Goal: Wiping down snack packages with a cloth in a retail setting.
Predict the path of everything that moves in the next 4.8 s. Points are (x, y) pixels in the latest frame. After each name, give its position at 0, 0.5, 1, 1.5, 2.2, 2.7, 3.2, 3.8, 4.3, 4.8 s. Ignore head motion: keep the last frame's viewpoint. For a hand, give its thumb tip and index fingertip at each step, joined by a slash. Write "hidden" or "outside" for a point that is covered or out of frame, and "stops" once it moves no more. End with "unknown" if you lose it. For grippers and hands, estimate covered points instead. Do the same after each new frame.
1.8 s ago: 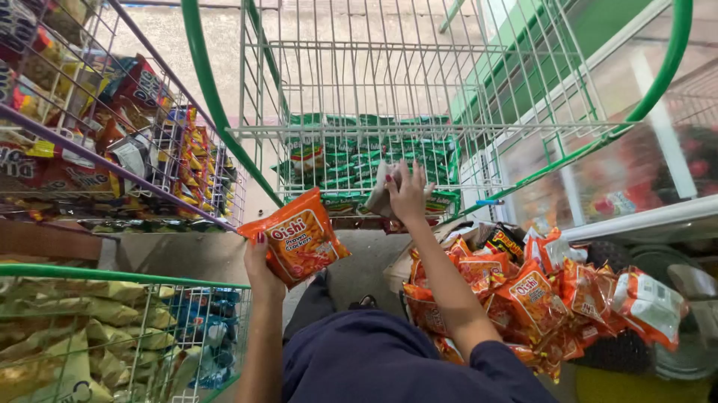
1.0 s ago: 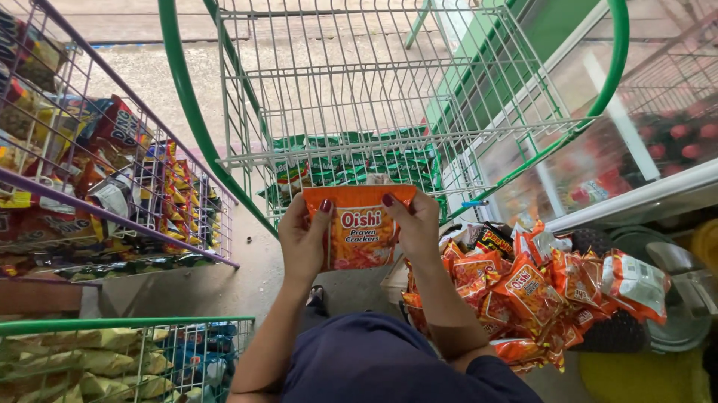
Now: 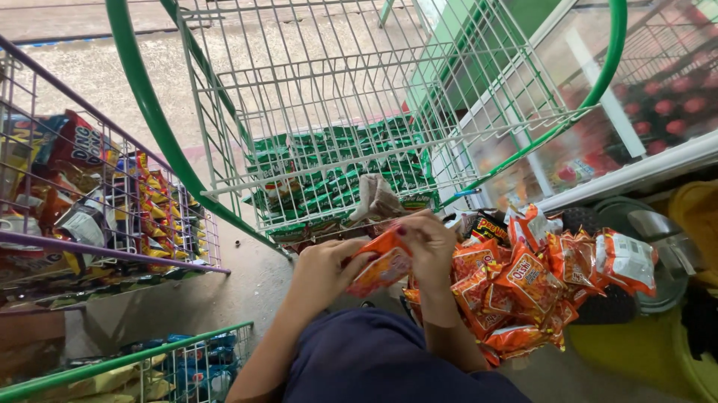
orange Oishi prawn cracker packet: (379, 263) (391, 247) (411, 229) (398, 225) (386, 275) (378, 272) (384, 267) (382, 272) (353, 178) (366, 76)
left hand: (365, 259)/(366, 249) (345, 238)/(350, 225) (356, 229)/(360, 204) (365, 227)/(369, 229) (374, 242)/(381, 248) (373, 259)/(390, 236) (382, 249)/(386, 243) (379, 235)/(378, 228) (361, 241)/(297, 183) (316, 113)/(280, 36)
right hand: (395, 227)/(396, 228) (439, 215)/(435, 225) (475, 215)/(472, 220) (466, 230)/(490, 221) (395, 254)/(392, 258) (405, 247)/(400, 251) (428, 235)/(417, 236) (402, 254)/(400, 252) (397, 217)/(398, 177) (379, 130)/(378, 85)

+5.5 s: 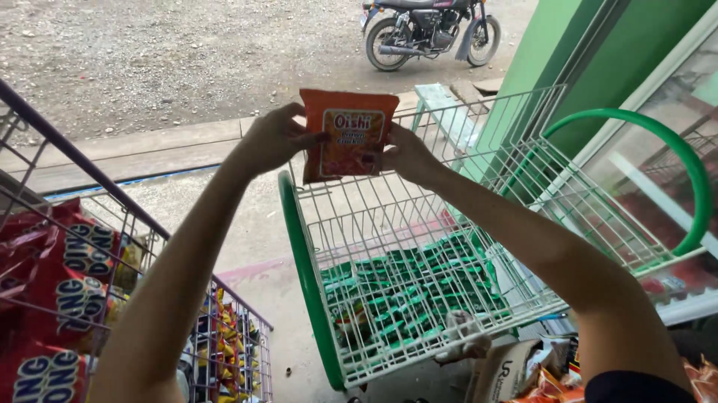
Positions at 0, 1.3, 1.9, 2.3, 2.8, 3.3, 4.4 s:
orange Oishi prawn cracker packet: (347, 134) (344, 163) stops
left hand: (327, 139)/(315, 120) (305, 145)/(306, 132) (308, 147)/(303, 135) (305, 151)/(300, 132) (303, 150)/(298, 132) (302, 151)/(297, 135) (301, 144)/(297, 120)
right hand: (366, 155)/(368, 132) (364, 179)/(368, 162) (362, 176)/(366, 159) (366, 169)/(374, 154) (365, 163)/(373, 152) (363, 165)/(371, 154) (363, 170)/(370, 159)

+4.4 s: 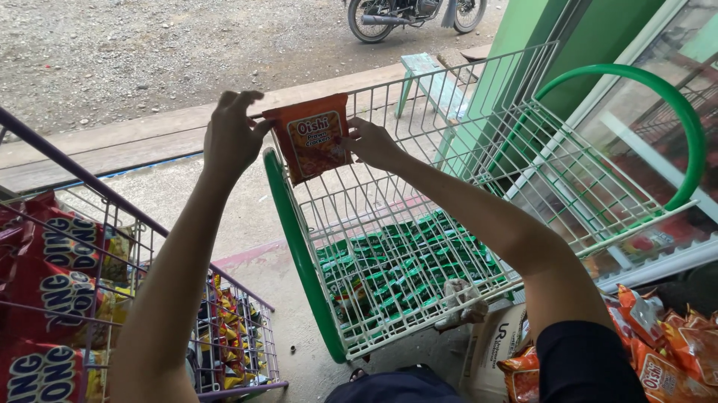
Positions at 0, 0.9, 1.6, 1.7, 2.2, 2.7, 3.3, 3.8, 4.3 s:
orange Oishi prawn cracker packet: (313, 137) hidden hidden hidden hidden hidden (378, 222) stops
grey-beige cloth: (462, 301) (462, 301) (462, 301) (462, 301) (462, 301) (462, 301) (496, 350) outside outside
orange Oishi prawn cracker packet: hidden (691, 330) (691, 330) outside outside outside outside outside outside
left hand: (270, 122)/(261, 97) outside (538, 318)/(524, 320) (530, 316)/(516, 316) (629, 360)/(612, 357) outside (432, 397)/(421, 371) (452, 387)/(426, 367) outside/(459, 371)
right hand: (337, 141)/(343, 130) (577, 326)/(571, 325) outside outside outside outside (477, 356)/(501, 333) (481, 401)/(502, 386) outside/(496, 385)

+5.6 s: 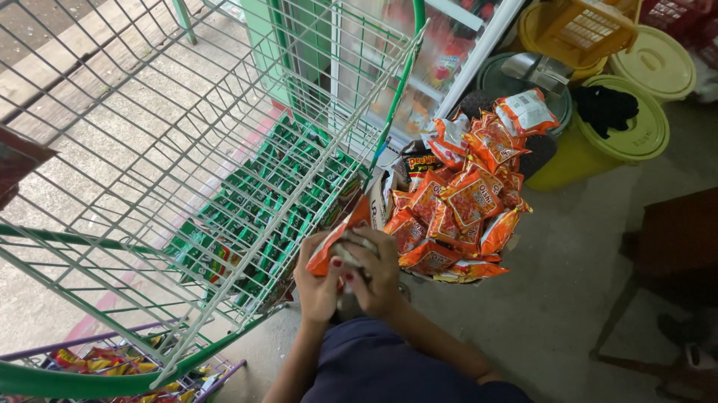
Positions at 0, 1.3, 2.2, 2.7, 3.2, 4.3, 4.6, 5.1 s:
grey-beige cloth: (352, 257) (368, 251) (364, 246) (366, 240) (360, 240) (362, 241) (349, 241) (363, 231)
orange Oishi prawn cracker packet: (337, 241) (341, 245) (336, 249) (338, 250) (337, 248) (343, 251) stops
left hand: (339, 257)/(332, 232) (314, 261)/(338, 257) (312, 260)/(337, 263) (317, 255)/(344, 254) (319, 262)/(342, 247) (313, 248)/(327, 220) (308, 248)/(333, 218) (305, 264)/(331, 229)
right hand: (344, 268)/(340, 243) (348, 244)/(341, 238) (344, 242)/(340, 239) (348, 238)/(342, 235) (343, 241)/(339, 239) (351, 232)/(343, 223) (342, 243)/(336, 238) (353, 227)/(350, 221)

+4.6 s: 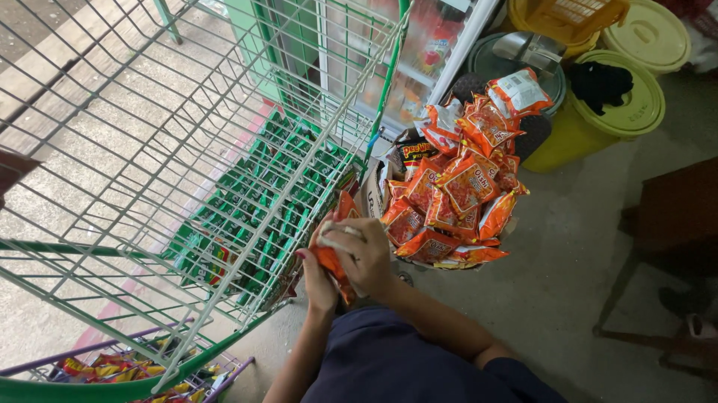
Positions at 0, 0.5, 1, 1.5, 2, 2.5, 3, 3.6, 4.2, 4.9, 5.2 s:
grey-beige cloth: (339, 237) (351, 227) (360, 230) (391, 246) (364, 265) (344, 248) (350, 245) (345, 277) (333, 262) (410, 271) (420, 282)
orange Oishi prawn cracker packet: (335, 251) (336, 246) (336, 249) (344, 254) (343, 231) (340, 223) (342, 229) (340, 226) (341, 218) (350, 234) (366, 263)
left hand: (298, 247)/(323, 215) (295, 264)/(320, 226) (287, 247)/(321, 217) (311, 251)/(339, 235) (358, 265)/(351, 233) (344, 254)/(326, 214) (348, 250)/(331, 218) (343, 252)/(326, 221) (346, 252)/(330, 220) (344, 267)/(341, 242) (305, 292)/(357, 254)
right hand: (333, 240)/(326, 235) (343, 223)/(339, 217) (352, 212)/(353, 208) (374, 218)/(358, 203) (349, 259)/(327, 230) (339, 253)/(332, 246) (349, 249)/(339, 239) (354, 291)/(332, 277) (325, 267)/(322, 263) (420, 242)/(403, 236) (404, 240)/(390, 223)

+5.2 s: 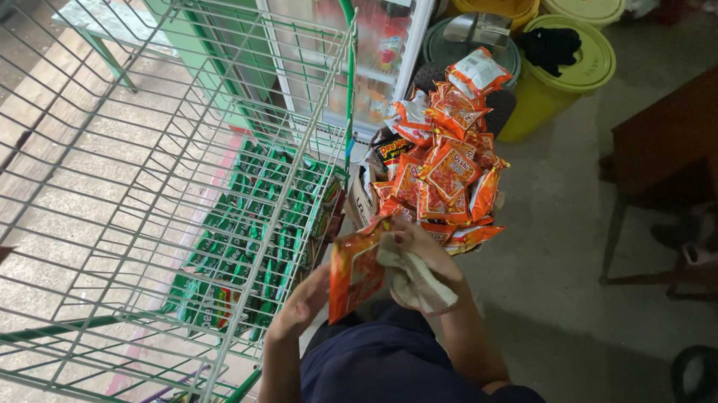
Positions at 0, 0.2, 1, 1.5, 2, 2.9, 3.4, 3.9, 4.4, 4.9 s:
grey-beige cloth: (414, 275) (393, 282) (359, 281) (351, 294) (339, 298) (397, 267) (394, 272) (379, 275) (381, 273) (393, 250)
orange Oishi prawn cracker packet: (358, 269) (342, 258) (335, 256) (334, 253) (336, 251) (336, 263) (347, 280) (338, 274) (340, 271) (350, 259)
left hand: (303, 311)/(348, 262) (359, 301)/(333, 239) (345, 278)/(328, 251) (339, 280)/(320, 250) (335, 275)/(317, 249) (333, 284)/(328, 267) (323, 287)/(340, 247) (351, 276)/(346, 252) (345, 264)/(340, 252) (337, 257)/(341, 254)
right hand: (390, 238)/(373, 225) (373, 247)/(364, 213) (356, 268)/(349, 251) (340, 276)/(333, 269) (330, 297)/(324, 289) (392, 235)/(386, 206) (376, 244)/(371, 237) (369, 248)/(367, 238) (378, 246)/(372, 236) (403, 237)/(412, 221)

